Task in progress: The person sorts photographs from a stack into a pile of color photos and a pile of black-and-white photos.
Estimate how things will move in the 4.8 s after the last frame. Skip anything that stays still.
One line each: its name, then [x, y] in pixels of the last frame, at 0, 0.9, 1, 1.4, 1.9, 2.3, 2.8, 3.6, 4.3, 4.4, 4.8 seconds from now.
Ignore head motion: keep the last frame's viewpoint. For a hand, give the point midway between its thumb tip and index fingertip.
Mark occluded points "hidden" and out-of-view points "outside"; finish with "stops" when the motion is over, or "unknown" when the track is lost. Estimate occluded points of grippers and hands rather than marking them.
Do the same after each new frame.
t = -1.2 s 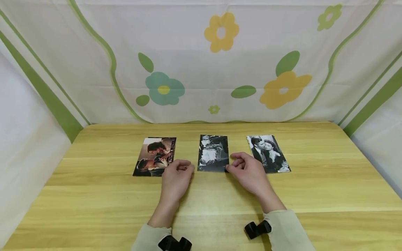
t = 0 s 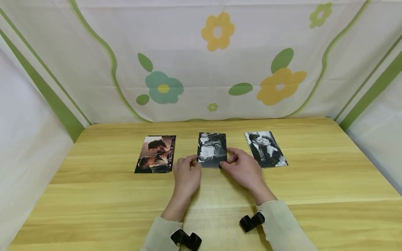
right hand: [224, 156] [224, 157] [224, 157] [224, 157] [224, 158] [225, 156] [224, 156] [225, 154] [224, 150] [224, 150] [229, 148]

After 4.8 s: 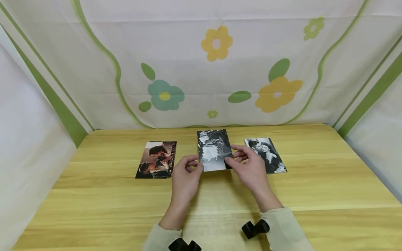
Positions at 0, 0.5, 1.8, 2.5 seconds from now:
black-and-white photo with a bright white patch: [215, 150] [233, 148] [263, 155] [263, 155]
left hand: [201, 162] [222, 160] [257, 166] [258, 167]
right hand: [228, 153] [247, 151] [278, 157] [278, 158]

